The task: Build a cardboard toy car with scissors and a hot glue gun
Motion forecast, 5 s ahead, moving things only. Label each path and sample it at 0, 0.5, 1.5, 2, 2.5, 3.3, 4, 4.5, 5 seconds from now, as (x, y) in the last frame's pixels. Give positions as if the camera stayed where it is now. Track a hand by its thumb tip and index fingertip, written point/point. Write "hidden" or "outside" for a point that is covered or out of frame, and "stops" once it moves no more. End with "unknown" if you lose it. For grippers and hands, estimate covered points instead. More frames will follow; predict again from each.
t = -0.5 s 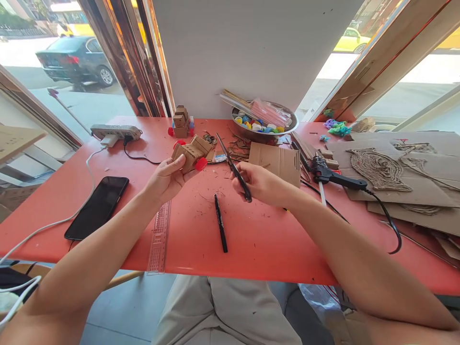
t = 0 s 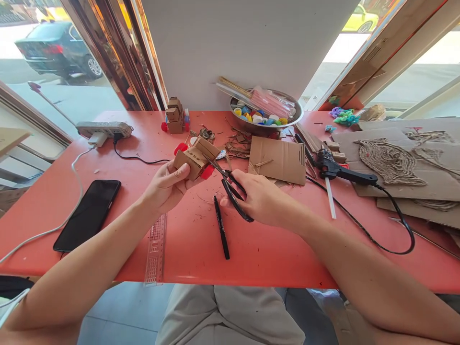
cardboard car chassis with red bottle-cap wheels: (193, 162) (196, 164) (199, 170) (202, 172) (204, 175) (202, 172) (195, 167) (192, 167) (187, 165)
folded cardboard car body cover: (195, 159) (197, 162) (200, 167) (202, 169) (204, 171) (199, 172) (191, 168) (189, 166) (184, 164)
left hand: (193, 165)/(191, 162) (196, 170)/(192, 169) (200, 176)/(195, 173) (203, 180)/(198, 175) (204, 181)/(202, 171) (199, 179)/(202, 169) (192, 175)/(196, 168) (186, 167)/(198, 145) (190, 173)/(192, 160)
right hand: (219, 196)/(226, 192) (220, 193)/(228, 190) (221, 191)/(229, 190) (222, 192)/(228, 188) (220, 190)/(227, 186) (214, 181)/(223, 195) (218, 191)/(227, 186) (231, 187)/(242, 186) (231, 188)/(239, 182)

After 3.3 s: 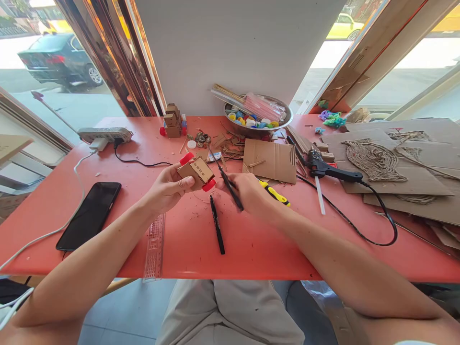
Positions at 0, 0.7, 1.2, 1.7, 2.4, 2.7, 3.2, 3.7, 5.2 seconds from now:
cardboard car chassis with red bottle-cap wheels: (198, 172) (191, 168) (188, 167) (184, 166) (189, 174) (189, 179) (190, 183) stops
folded cardboard car body cover: (195, 172) (188, 169) (186, 167) (181, 167) (183, 176) (187, 179) (182, 170) hidden (162, 217)
black-handled scissors: (226, 181) (223, 183) (231, 187) (226, 185) (229, 187) (231, 192) (234, 199) (235, 212) (235, 212)
left hand: (195, 178)/(198, 170) (188, 174)/(192, 169) (183, 168)/(194, 148) (187, 173)/(189, 161) (188, 188)/(189, 173) (188, 190)/(193, 173) (188, 180)/(185, 162) unknown
right hand: (210, 181)/(219, 194) (214, 191)/(223, 186) (227, 187)/(238, 186) (226, 188)/(235, 182) (229, 188)/(238, 180) (235, 194)/(242, 182) (241, 204)/(245, 191) (226, 192)/(230, 189) (200, 183)/(188, 174)

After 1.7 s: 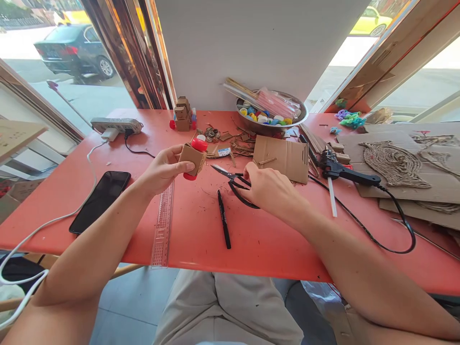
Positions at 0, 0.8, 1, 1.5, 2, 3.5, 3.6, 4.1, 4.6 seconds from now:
cardboard car chassis with red bottle-cap wheels: (194, 159) (197, 168) (197, 173) (198, 176) (198, 176) (200, 175) stops
folded cardboard car body cover: (191, 159) (192, 170) (194, 173) (191, 164) hidden (169, 209) stops
black-handled scissors: (236, 180) (240, 182) (241, 187) (243, 194) (245, 207) stops
left hand: (197, 166)/(199, 155) (196, 182)/(197, 167) (196, 184)/(201, 167) (197, 174)/(194, 156) unknown
right hand: (234, 184)/(243, 179) (237, 184)/(247, 177) (243, 191)/(250, 179) (248, 201)/(253, 188) (233, 188)/(238, 185) (208, 178)/(196, 168) (208, 179)/(195, 168) stops

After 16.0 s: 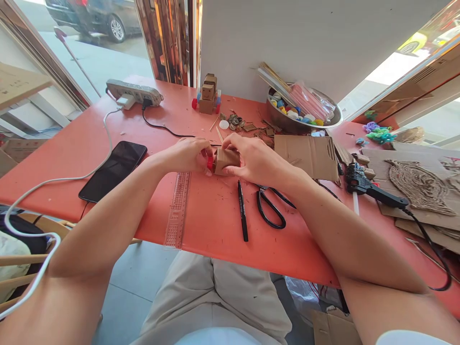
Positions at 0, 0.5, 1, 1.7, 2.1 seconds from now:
left hand: (209, 174)/(207, 161) (208, 173)/(205, 162) (212, 175)/(213, 155) (216, 174)/(220, 155) (215, 170)/(220, 155)

